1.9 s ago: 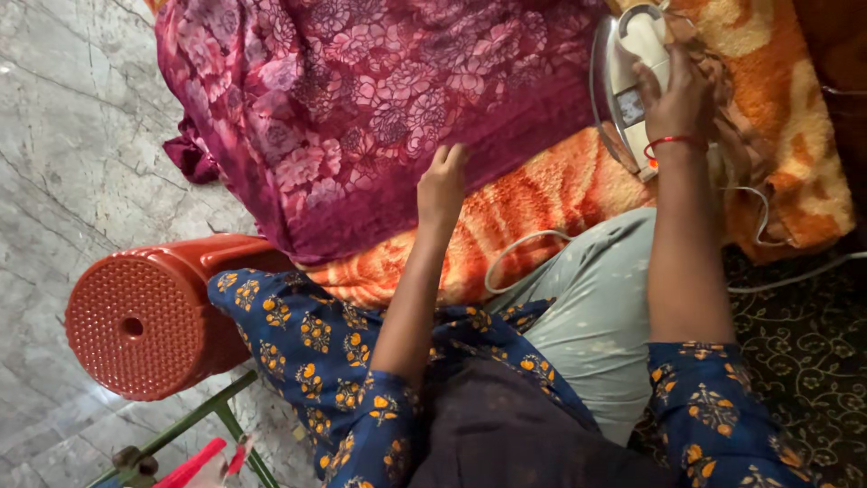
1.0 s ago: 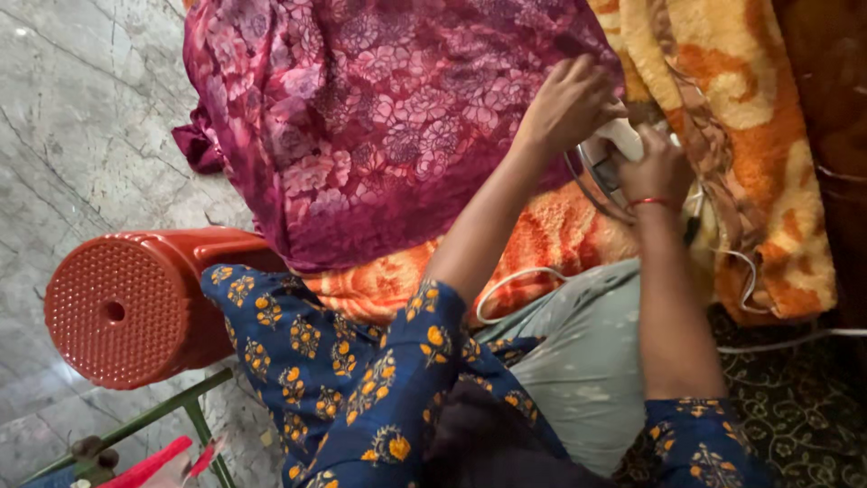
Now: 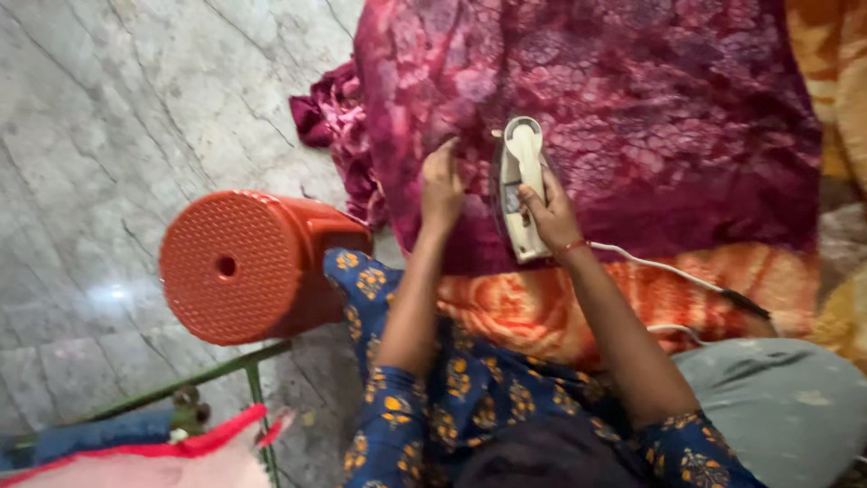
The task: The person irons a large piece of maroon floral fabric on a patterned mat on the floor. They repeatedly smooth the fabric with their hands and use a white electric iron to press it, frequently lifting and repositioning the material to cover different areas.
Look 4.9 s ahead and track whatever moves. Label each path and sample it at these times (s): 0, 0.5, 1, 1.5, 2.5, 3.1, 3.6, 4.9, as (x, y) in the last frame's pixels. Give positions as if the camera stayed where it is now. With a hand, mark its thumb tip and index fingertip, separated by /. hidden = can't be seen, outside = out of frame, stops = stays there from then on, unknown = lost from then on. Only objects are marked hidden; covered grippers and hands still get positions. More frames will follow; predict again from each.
white electric iron: (523, 187) (521, 110) (550, 105) (600, 112) (744, 47) (759, 109) (625, 45) (519, 34)
left hand: (455, 162)/(454, 139) (470, 166)/(460, 138) (465, 166)/(460, 135) (510, 108)/(507, 77) (505, 115)/(500, 76) (502, 113)/(492, 77) (481, 45)/(472, 15) (477, 48)/(466, 11)
right hand: (529, 183)/(530, 166) (529, 96)/(544, 82) (555, 86)/(582, 70) (608, 98)/(634, 86) (768, 24)/(794, 18) (762, 95)/(789, 78) (625, 40)/(626, 20) (513, 14)/(516, 7)

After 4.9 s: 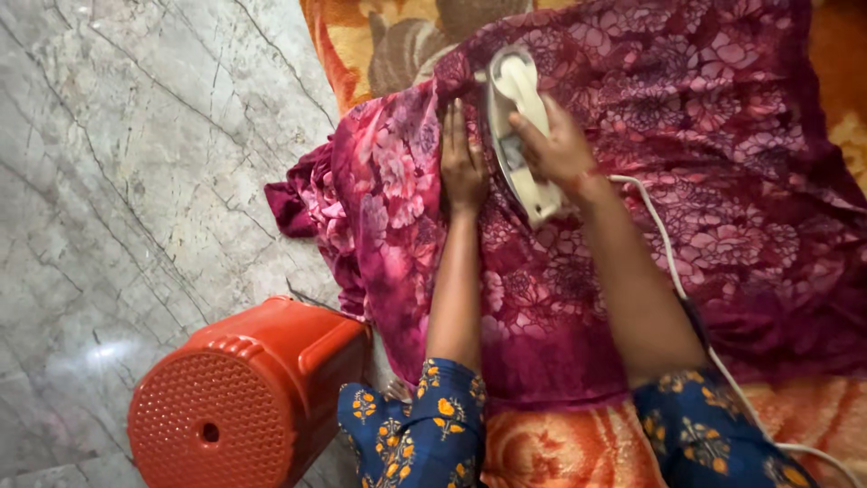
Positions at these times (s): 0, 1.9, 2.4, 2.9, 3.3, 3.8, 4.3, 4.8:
white electric iron: (520, 136) (761, 68) (719, 233) (847, 381) (837, 387) (727, 434) (684, 421) (684, 421)
maroon floral fabric: (583, 217) (583, 217) (583, 217) (570, 245) (566, 278) (563, 272) (571, 293) (561, 278)
left hand: (470, 140)/(455, 103) (473, 143)/(463, 104) (603, 389)/(612, 354) (556, 356)/(569, 343) (569, 373)/(576, 362) (563, 338)/(559, 333) (665, 422)/(681, 421) (597, 371)/(610, 363)
right hand: (512, 117)/(515, 102) (798, 24)/(838, 2) (743, 237)/(780, 207) outside (858, 418)/outside outside/(754, 469) (636, 394)/(643, 370) (729, 388)/(680, 358)

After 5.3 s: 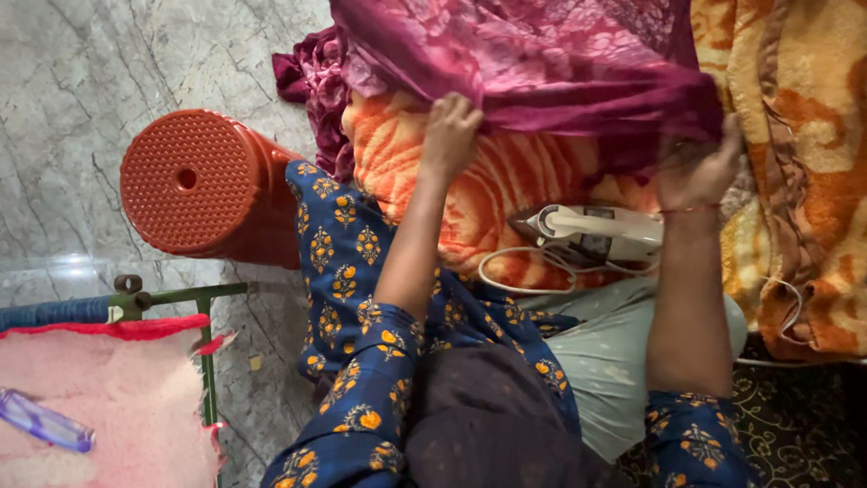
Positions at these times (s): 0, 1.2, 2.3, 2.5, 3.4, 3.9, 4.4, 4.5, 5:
maroon floral fabric: (515, 61) (571, 76) (580, 73) (584, 70) (592, 58) (591, 52) (594, 51) (599, 56) (589, 87)
left hand: (469, 132)/(478, 116) (491, 126)/(498, 113) (529, 128)/(537, 109) (558, 146)/(577, 129) (594, 136)/(611, 126) (589, 105)/(603, 88) (572, 128)/(585, 118) (561, 133)/(571, 124) (502, 186)/(505, 174)
right hand: (737, 115)/(711, 94) outside outside outside outside outside outside outside outside/(864, 121)

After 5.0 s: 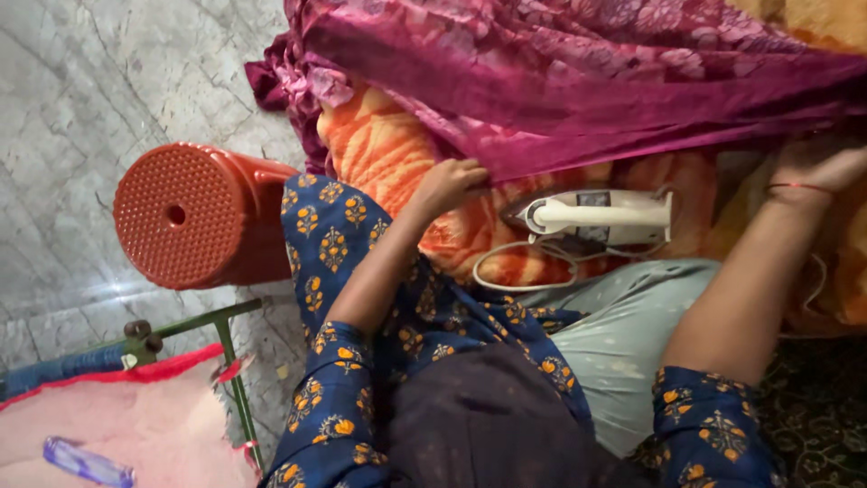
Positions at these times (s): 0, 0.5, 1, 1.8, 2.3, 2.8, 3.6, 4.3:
maroon floral fabric: (555, 79) (551, 72) (550, 80) (558, 78) (566, 74) (565, 66) (573, 56) (536, 22)
left hand: (482, 188)/(483, 176) (386, 146)/(388, 128) (426, 152)/(431, 145) (458, 127)/(452, 112) (490, 145)/(499, 126) (460, 114)/(456, 108) (432, 81)/(429, 74) (377, 77)/(380, 73)
right hand: outside/(862, 73) outside outside outside outside outside outside (805, 11)/outside

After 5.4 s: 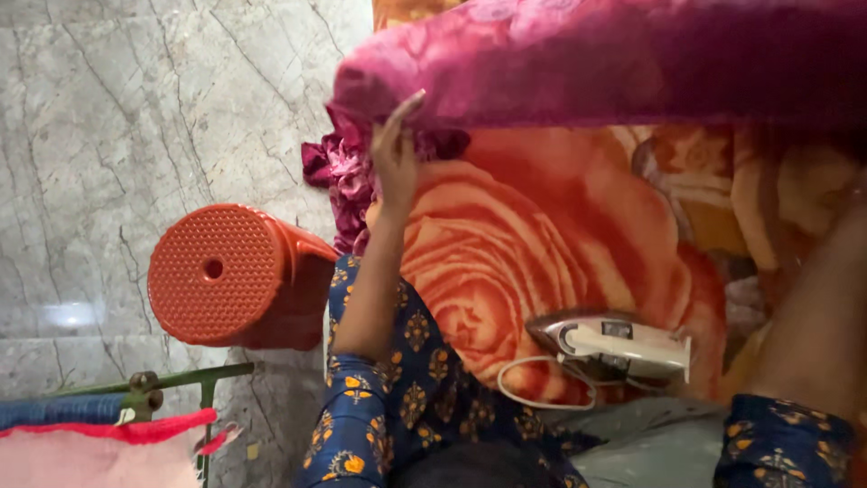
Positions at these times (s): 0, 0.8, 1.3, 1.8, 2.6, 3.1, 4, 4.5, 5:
white electric iron: (614, 346) (614, 346) (614, 346) (614, 346) (614, 346) (614, 346) (614, 346) (628, 366) (608, 332)
maroon floral fabric: (583, 65) (608, 137) (616, 195) (591, 182) (561, 148) (540, 161) (557, 202) (571, 229) (558, 250)
left hand: (407, 127)/(418, 97) (423, 211)/(426, 200) (427, 280)/(429, 276) (457, 240)/(461, 235) (469, 81)/(455, 58) (381, 54)/(372, 51) (466, 226)/(457, 197) (478, 283)/(479, 261) (485, 320)/(486, 300)
right hand: (820, 119)/(831, 130) (784, 223)/(816, 219) (811, 283)/(803, 280) (759, 276)/(795, 262) unknown

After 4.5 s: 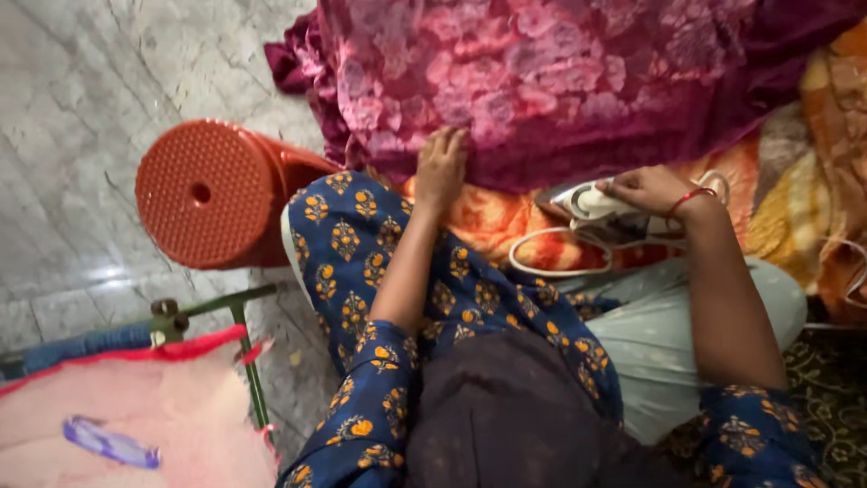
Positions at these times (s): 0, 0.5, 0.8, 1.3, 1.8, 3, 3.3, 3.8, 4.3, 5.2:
white electric iron: (620, 205) (597, 171) (551, 141) (550, 160) (544, 164) (487, 164) (497, 181) (487, 181) (473, 98) (661, 101)
maroon floral fabric: (549, 75) (535, 98) (531, 104) (529, 103) (530, 108) (517, 91) (519, 85) (525, 44) stops
left hand: (463, 157)/(460, 132) (474, 188)/(472, 167) (448, 188)/(442, 162) (421, 167)/(425, 148) (442, 172)/(446, 158) (446, 130)/(440, 111) (435, 154)/(441, 136) (446, 110)/(450, 87) (412, 113)/(415, 74) (456, 126)/(444, 90)
right hand: (602, 186)/(611, 190) (629, 137)/(616, 154) (554, 134)/(560, 110) (547, 152)/(557, 134) (538, 156)/(549, 136) (478, 155)/(485, 135) (489, 188)/(484, 155) (482, 183)/(484, 160) (470, 76)/(487, 66) (665, 85)/(695, 88)

